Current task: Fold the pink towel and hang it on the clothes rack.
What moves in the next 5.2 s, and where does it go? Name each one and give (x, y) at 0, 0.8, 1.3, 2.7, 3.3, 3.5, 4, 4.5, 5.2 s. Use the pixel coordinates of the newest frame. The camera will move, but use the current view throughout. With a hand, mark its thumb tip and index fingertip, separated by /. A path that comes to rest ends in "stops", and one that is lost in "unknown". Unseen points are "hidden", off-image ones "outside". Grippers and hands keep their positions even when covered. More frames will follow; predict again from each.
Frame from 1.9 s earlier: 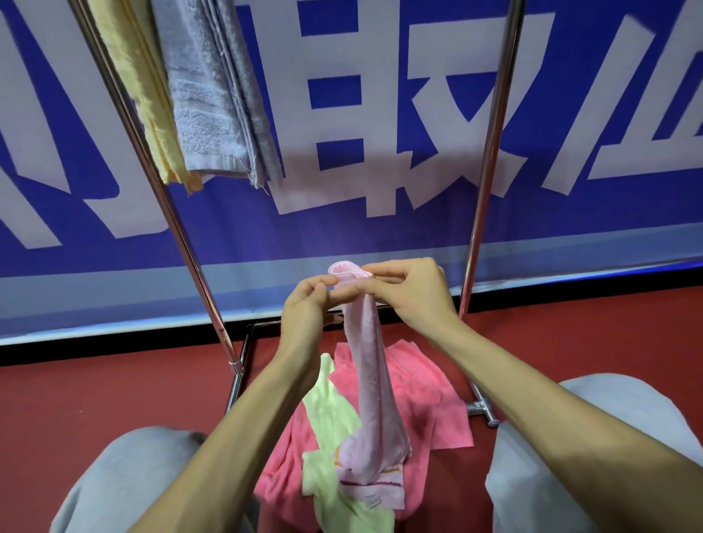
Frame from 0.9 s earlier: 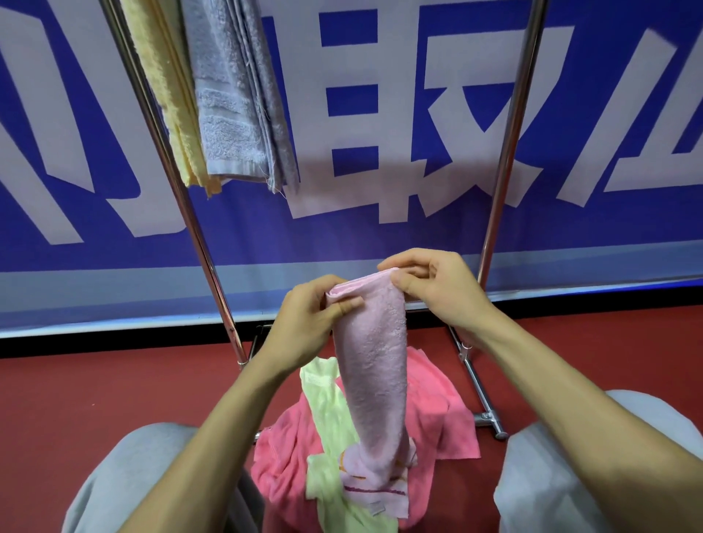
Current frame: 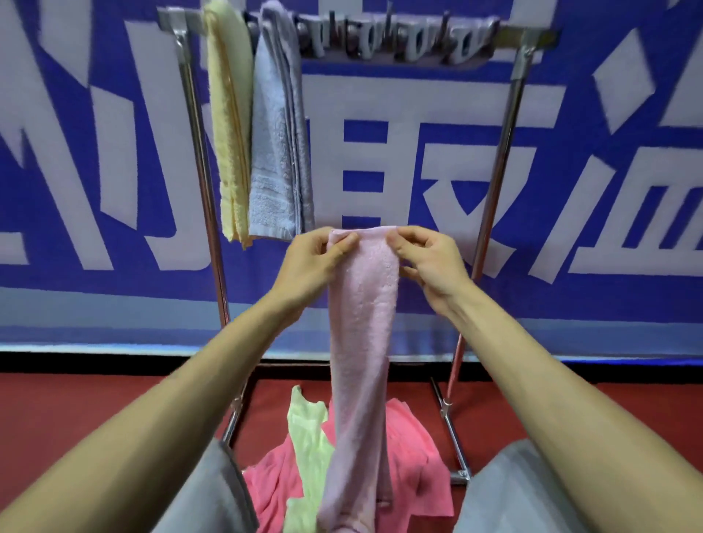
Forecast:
light pink striped towel: (358, 379) (382, 266) (383, 257) (382, 292) (393, 292) (394, 277) (370, 262) (381, 273) (371, 278)
left hand: (358, 235)/(366, 244) (354, 38)/(363, 52) (381, 0)/(392, 10) (331, 149)/(397, 208) (392, 139)/(399, 141) (381, 117)/(388, 128) (332, 135)/(323, 138) (359, 181)/(365, 204) (376, 133)/(384, 156)
right hand: (385, 235)/(381, 233) (403, 20)/(403, 23) (433, 9)/(420, 27) (392, 144)/(385, 152) (439, 136)/(417, 151) (451, 134)/(412, 174) (389, 158)/(378, 164) (390, 138)/(382, 137) (414, 162)/(418, 179)

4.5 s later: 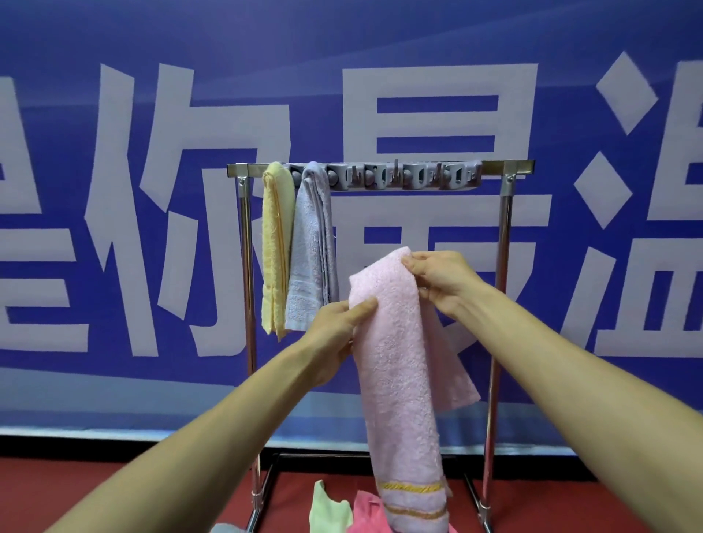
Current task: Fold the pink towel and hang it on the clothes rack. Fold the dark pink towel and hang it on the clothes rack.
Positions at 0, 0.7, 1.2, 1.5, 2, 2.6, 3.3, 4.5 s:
light pink striped towel: (398, 374) (381, 378) (375, 312) (382, 284) (380, 275) (357, 254) (351, 274) (351, 274)
left hand: (376, 298)/(382, 313) (388, 263)/(395, 277) (394, 248)/(395, 281) (372, 238)/(382, 257) (364, 214)/(375, 208) (339, 173)/(346, 178) (326, 202)/(337, 203) outside
right hand: (400, 263)/(394, 261) (419, 282)/(424, 293) (388, 261)/(366, 280) (393, 235)/(375, 242) (380, 165)/(377, 175) (367, 168)/(372, 179) (374, 212)/(373, 211) outside

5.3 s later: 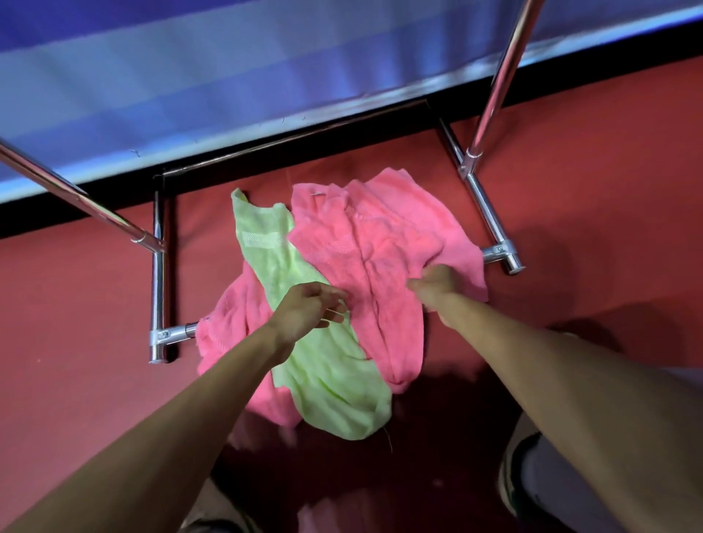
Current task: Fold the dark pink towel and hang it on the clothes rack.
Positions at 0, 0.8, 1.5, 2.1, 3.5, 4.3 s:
dark pink towel: (371, 275) (267, 209) (340, 222) (306, 384) (314, 404) (191, 389)
left hand: (331, 296)/(348, 298) (93, 126)/outside (229, 134)/(259, 181) unknown

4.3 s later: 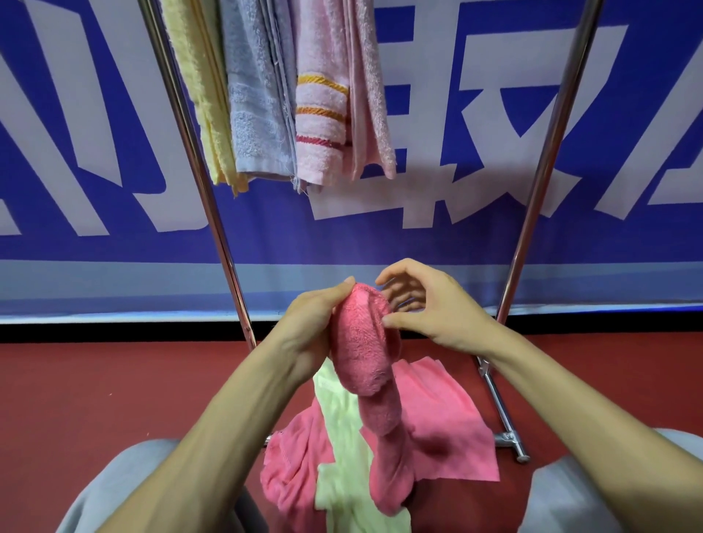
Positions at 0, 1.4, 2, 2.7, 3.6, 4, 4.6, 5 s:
dark pink towel: (376, 390) (417, 402) (415, 396) (380, 361) (411, 394) (399, 397) (399, 398) (404, 385)
left hand: (357, 280)/(372, 299) (402, 313)/(393, 327) (379, 324)/(370, 332) (341, 257)/(353, 262) (366, 305)/(374, 299) (367, 307)/(372, 303) (370, 311)/(369, 307) (373, 328)/(378, 299)
right hand: (380, 325)/(378, 288) (397, 296)/(395, 304) (403, 291)/(402, 298) (396, 318)/(404, 314) (397, 299)/(397, 304) (390, 305)/(387, 305) (387, 325)/(376, 312) (408, 302)/(392, 298)

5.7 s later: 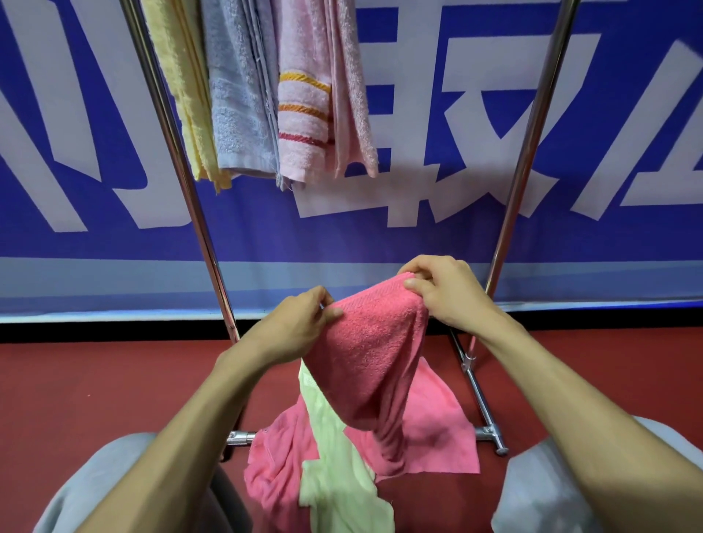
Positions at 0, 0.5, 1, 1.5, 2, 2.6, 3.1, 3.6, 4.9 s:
dark pink towel: (376, 363) (380, 359) (374, 354) (374, 338) (367, 220) (371, 38) (371, 6) (370, 190) (364, 424)
left hand: (345, 305)/(333, 312) (339, 316)/(330, 320) (337, 298)/(328, 306) (326, 263)/(326, 272) outside outside unknown
right hand: (408, 281)/(398, 278) (409, 274)/(402, 273) (417, 274)/(412, 274) (433, 244)/(423, 239) outside outside unknown

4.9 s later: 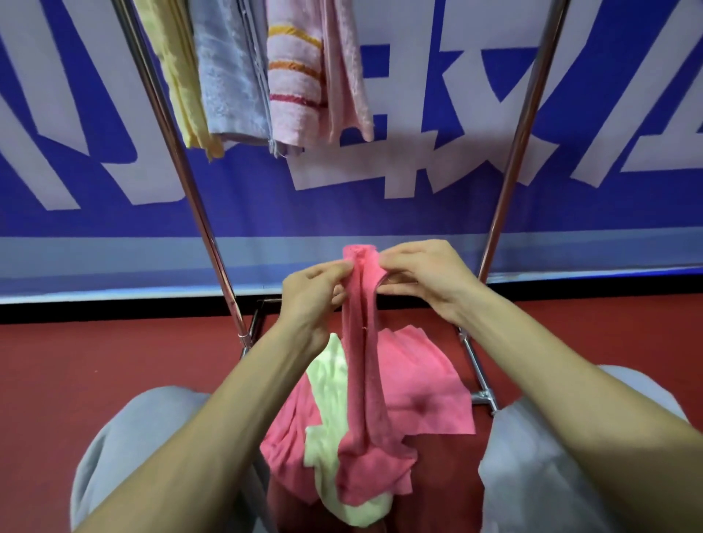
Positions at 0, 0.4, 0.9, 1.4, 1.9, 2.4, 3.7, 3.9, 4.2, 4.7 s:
dark pink towel: (364, 385) (366, 385) (376, 381) (381, 372) (388, 372) (376, 187) (429, 131) (387, 179) (375, 200) (390, 290)
left hand: (352, 269)/(355, 271) (352, 268)/(363, 266) (346, 270)/(364, 254) (371, 258)/(367, 254) (368, 225)/(370, 225) outside outside outside outside (352, 185)/(365, 207)
right hand: (378, 265)/(373, 265) (374, 266)/(369, 269) (377, 264)/(377, 259) (396, 244)/(387, 243) (403, 226)/(397, 212) outside outside (419, 8)/(391, 11) (390, 42)/(379, 42) (390, 169)/(389, 166)

